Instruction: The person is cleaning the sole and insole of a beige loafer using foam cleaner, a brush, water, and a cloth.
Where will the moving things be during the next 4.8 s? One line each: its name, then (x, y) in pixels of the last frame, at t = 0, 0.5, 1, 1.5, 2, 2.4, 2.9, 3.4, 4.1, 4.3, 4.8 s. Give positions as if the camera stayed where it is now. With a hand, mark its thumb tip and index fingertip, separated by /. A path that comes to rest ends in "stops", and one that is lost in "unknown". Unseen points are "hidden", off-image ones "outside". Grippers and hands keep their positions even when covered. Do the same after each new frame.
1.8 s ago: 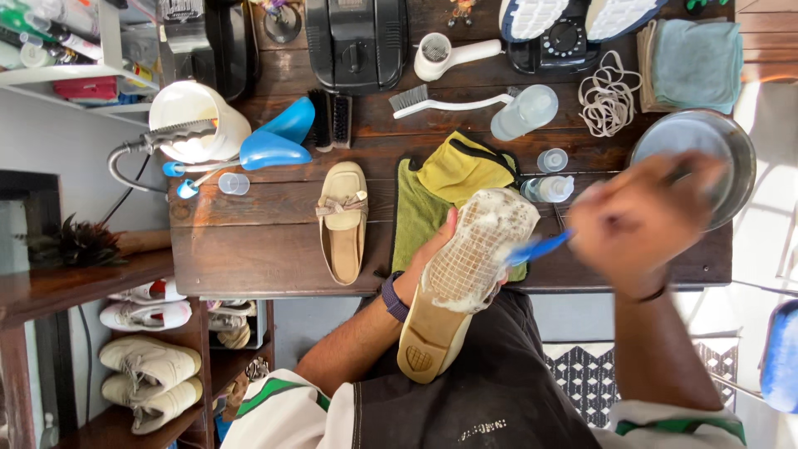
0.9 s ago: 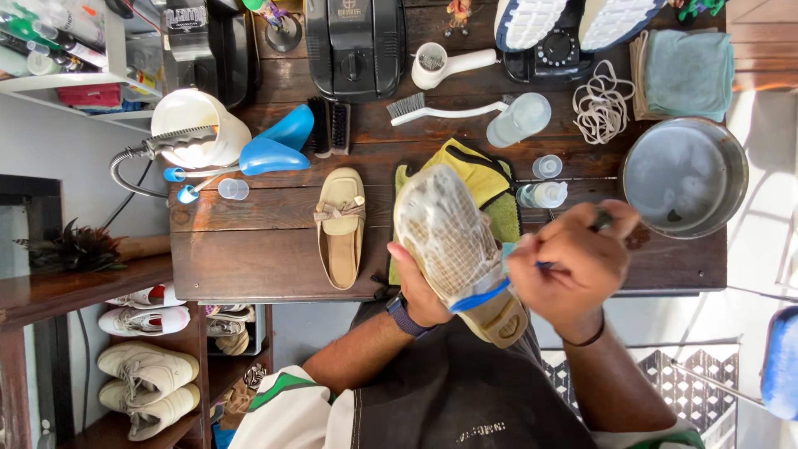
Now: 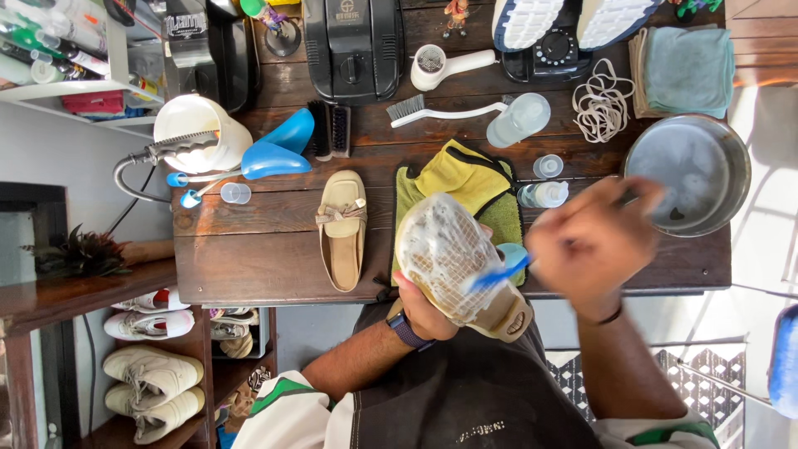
beige loafer: (459, 267) (467, 271) (461, 275) (465, 278) (474, 283) (479, 286) (481, 283) (484, 274) (483, 269) (489, 271) (482, 266)
blue toothbrush: (511, 269) (494, 281) (506, 264) (534, 242) (508, 268) (534, 254) (540, 237) (496, 252) (489, 266) (508, 242) (504, 259)
left hand: (406, 282)/(475, 233) (409, 273)/(485, 232) (400, 275)/(468, 228) (408, 286)/(450, 235) (416, 279)/(471, 234) (432, 283)/(483, 238) (428, 278)/(489, 231) (432, 260)/(492, 216) (435, 240)/(483, 209) (440, 241)/(488, 211) (432, 226)/(487, 198)
right hand: (549, 219)/(564, 255) (541, 224)/(555, 259) (555, 213)/(568, 252) (580, 205)/(584, 241) (557, 212)/(567, 250) (595, 201)/(603, 241) (598, 184)/(596, 222) (553, 195)/(569, 237) (539, 193)/(553, 233) (550, 185)/(564, 228) (545, 184)/(556, 224)

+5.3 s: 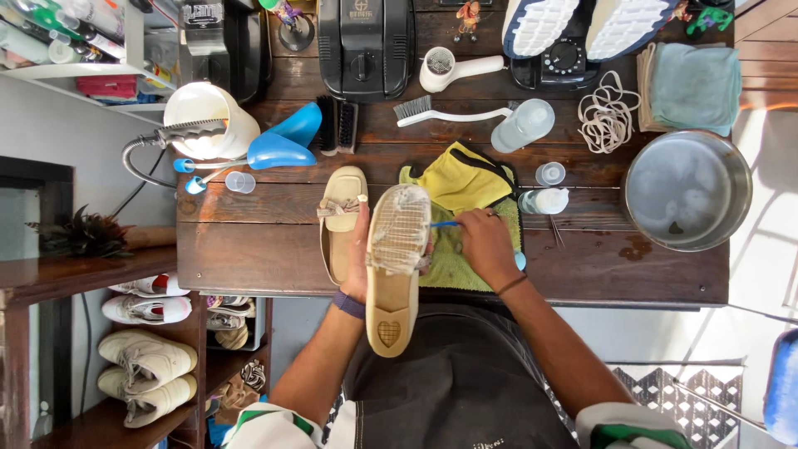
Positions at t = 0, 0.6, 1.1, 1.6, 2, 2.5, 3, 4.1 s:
beige loafer: (397, 268) (415, 259) (468, 230) (559, 234) (543, 209) (437, 191) (421, 184) (717, 182)
yellow and gray cloth: (464, 176) (469, 168) (496, 173) (462, 171) (478, 179) stops
translucent squeeze bottle: (524, 126) (524, 126) (524, 126) (524, 126) (524, 126) (524, 126) (524, 126) outside
left hand: (365, 205)/(424, 214) (375, 200)/(440, 208) (417, 185)/(469, 192) (469, 181)/(467, 187) (480, 214)/(495, 216) (428, 219)/(438, 219) (413, 225)/(422, 224) (674, 204)/(686, 136)
right hand: (458, 229)/(456, 228) (445, 185)/(452, 184) (474, 302)/(458, 265) (561, 311)/(535, 284) (556, 326)/(518, 260) (495, 173)/(478, 199) (462, 180)/(465, 166) (783, 215)/outside

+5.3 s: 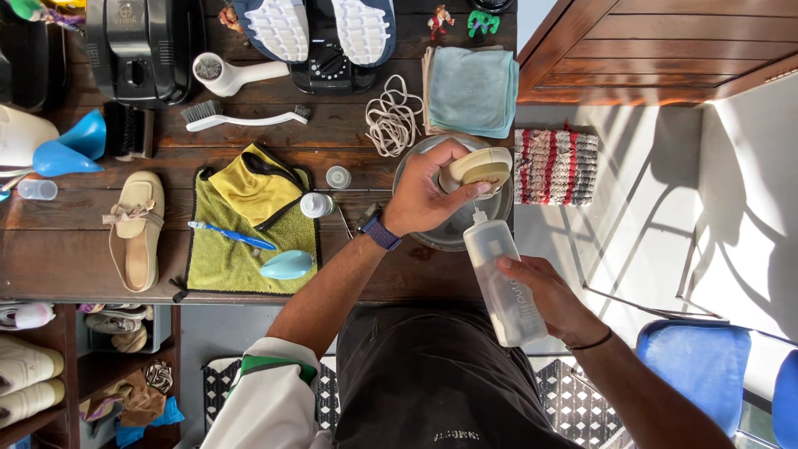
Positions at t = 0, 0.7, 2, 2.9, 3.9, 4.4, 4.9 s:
beige loafer: (478, 170) (467, 171) (467, 166) (461, 168) (464, 166) stops
translucent squeeze bottle: (503, 281) (483, 287) (478, 291) (493, 288) (500, 287) (496, 285) (489, 284)
left hand: (484, 185)/(473, 172) (473, 186)/(461, 175) (471, 181)/(458, 169) (465, 181)/(454, 169) (468, 179)/(455, 168) stops
right hand: (500, 262)/(490, 278) (482, 270)/(474, 288) (472, 273)/(469, 293) (483, 270)/(479, 285) (491, 270)/(486, 282) (485, 268)/(482, 279) (481, 269)/(481, 280)

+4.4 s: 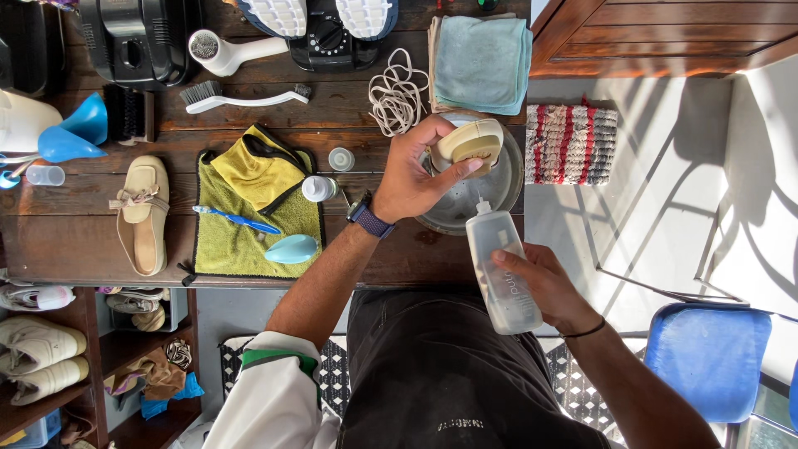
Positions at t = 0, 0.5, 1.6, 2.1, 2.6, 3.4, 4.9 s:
beige loafer: (469, 146) (468, 142) (404, 187) (392, 185) (338, 171) (164, 206) (141, 191)
yellow and gray cloth: (259, 168) (259, 168) (259, 168) (259, 168) (259, 168) (252, 164) (149, 215)
translucent squeeze bottle: (503, 271) (496, 269) (407, 77) (333, 97) stops
left hand: (476, 160)/(461, 147) (475, 157)/(460, 144) (409, 202)/(389, 192) (399, 200)/(380, 194) (330, 174)/(317, 158) (97, 198)/(103, 198) (105, 180)/(129, 168)
right hand: (491, 254)/(488, 265) (487, 255)/(487, 265) (396, 113)/(388, 49) (344, 122)/(328, 68) (459, 214)/(462, 221) (257, 151)/(271, 143) (120, 176)/(152, 197)

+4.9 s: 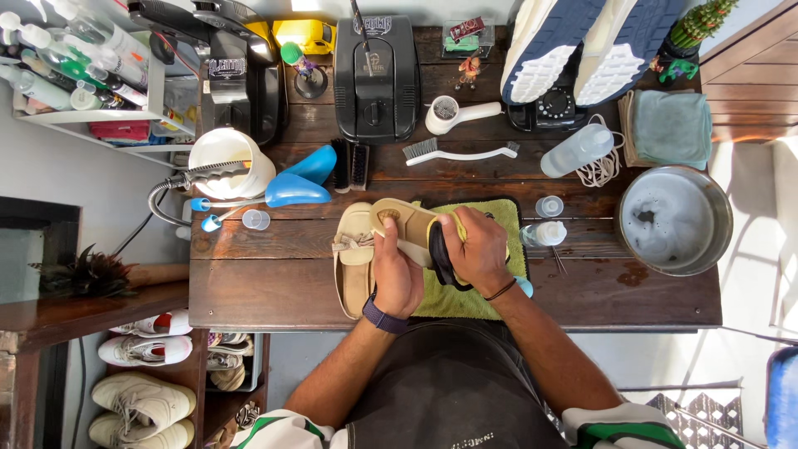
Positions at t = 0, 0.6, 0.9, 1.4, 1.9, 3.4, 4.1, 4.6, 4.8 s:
beige loafer: (409, 229) (403, 215) (395, 209) (405, 204) (414, 193) (441, 246) (436, 235) (461, 274) (458, 275)
yellow and gray cloth: (446, 249) (458, 257) (457, 247) (451, 248) (444, 235) (523, 253) (473, 287) (536, 265) (472, 263)
left hand: (388, 218)/(390, 209) (427, 232)/(388, 191) (423, 223)/(384, 190) (430, 218)/(407, 188) (416, 189)/(420, 188) (418, 195)/(428, 197) (420, 222)/(436, 214) (445, 212)/(460, 220) (457, 209)/(459, 235)
right hand: (442, 213)/(455, 233) (466, 204)/(460, 198) (462, 241)/(474, 209) (456, 318)/(442, 241) (432, 301)/(418, 258) (524, 290)/(541, 267) (473, 352)/(435, 336) (525, 299)/(545, 268) (467, 274)/(448, 254)

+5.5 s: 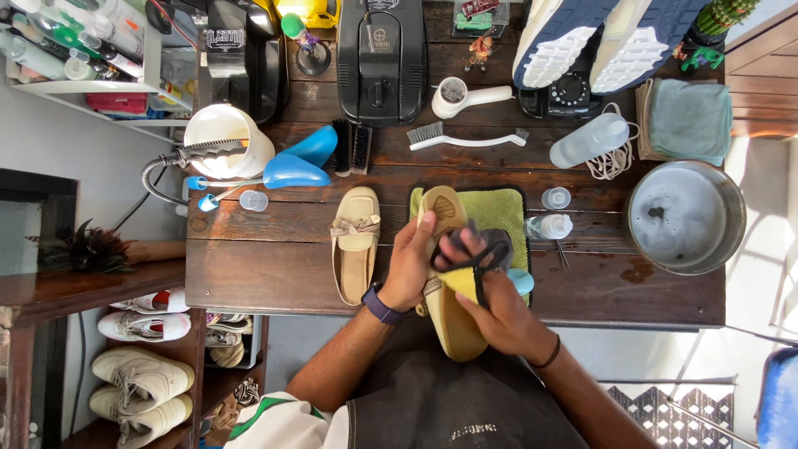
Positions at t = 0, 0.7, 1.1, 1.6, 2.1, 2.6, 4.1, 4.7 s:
beige loafer: (450, 274) (410, 260) (400, 276) (458, 279) (504, 275) (467, 287) (473, 287) (440, 286)
yellow and gray cloth: (474, 263) (519, 236) (436, 159) (447, 162) stops
foam cleaner pump bottle: (549, 226) (549, 226) (549, 226) (549, 226) (549, 226) (549, 226) (510, 260) (541, 227)
thin metal tweezers: (562, 253) hidden hidden (568, 258) (586, 259) (560, 250) (575, 258) hidden
left hand: (428, 206)/(444, 220) (387, 204)/(400, 194) (359, 218)/(391, 213) (429, 216)/(459, 219) (475, 214)/(505, 224) (419, 235)/(445, 232) (445, 227)/(473, 236) (401, 233)/(424, 228)
right hand: (455, 293)/(440, 263) (542, 206)/(514, 208) (460, 183)/(469, 150) (563, 257)/(570, 253) (577, 257)/(577, 263) (550, 248)/(572, 231) (489, 269)/(494, 226) (524, 241)/(553, 202)

